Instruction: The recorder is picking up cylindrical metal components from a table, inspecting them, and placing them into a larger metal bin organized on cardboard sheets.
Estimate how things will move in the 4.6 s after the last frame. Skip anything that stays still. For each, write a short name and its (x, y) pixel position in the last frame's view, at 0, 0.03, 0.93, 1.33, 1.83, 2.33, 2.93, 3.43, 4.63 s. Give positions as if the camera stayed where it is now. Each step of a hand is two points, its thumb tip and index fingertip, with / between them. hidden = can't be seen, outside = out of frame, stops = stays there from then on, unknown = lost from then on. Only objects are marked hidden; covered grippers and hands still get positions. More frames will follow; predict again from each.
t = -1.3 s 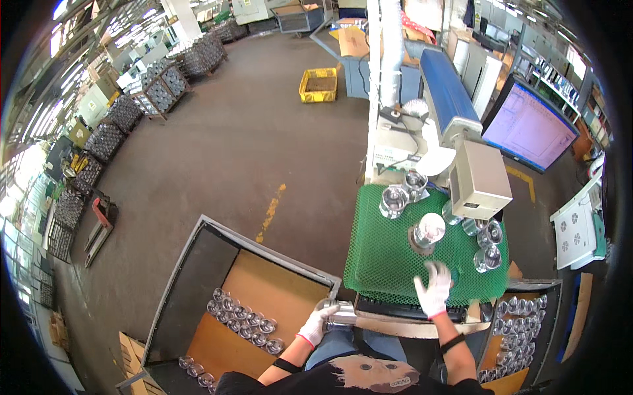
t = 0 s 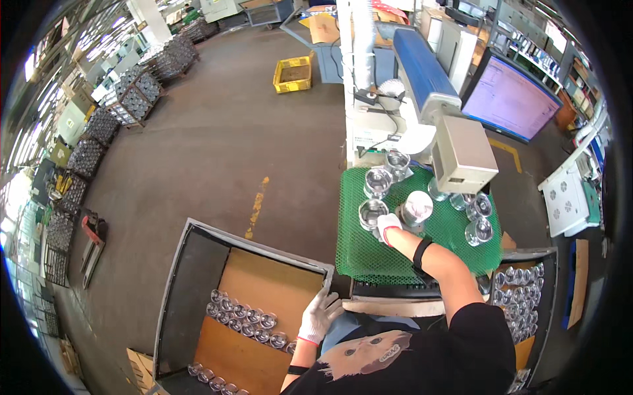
shiny metal piston: (373, 213) (358, 215) stops
shiny metal piston: hidden hidden hidden (514, 305) (514, 305) (514, 305) (490, 314) (496, 332) (444, 279)
shiny metal piston: hidden hidden hidden (510, 320) (510, 320) (509, 320) (495, 323) (502, 315) (430, 253)
left hand: (311, 300)/(320, 293) (308, 301)/(317, 295) (387, 299)/(389, 299) (442, 299)/(437, 299) (453, 311)/(443, 312) (451, 325)/(441, 325) (443, 333)/(432, 332) (422, 341)/(410, 339) (398, 307)/(383, 300)
right hand: (362, 224)/(360, 231) (360, 222)/(359, 228) (435, 340)/(431, 342) (487, 326)/(485, 327) (498, 326)/(507, 315) (499, 325)/(505, 310) (485, 314)/(493, 307) (501, 329)/(502, 316) (444, 269)/(439, 251)

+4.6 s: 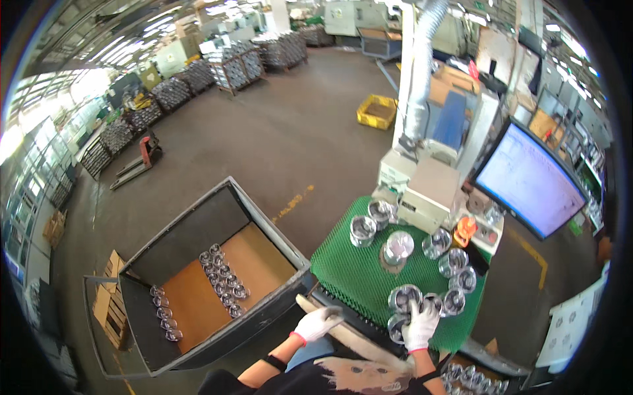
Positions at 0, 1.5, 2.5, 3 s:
shiny metal piston: (401, 329) (389, 322) (277, 286) (283, 281)
left hand: (343, 319)/(338, 310) (382, 290)/(386, 278) (274, 294)/(271, 281) (282, 290)/(282, 273)
right hand: (409, 323)/(414, 302) (412, 327)/(400, 320) (388, 247)/(405, 234) (384, 252)/(401, 245)

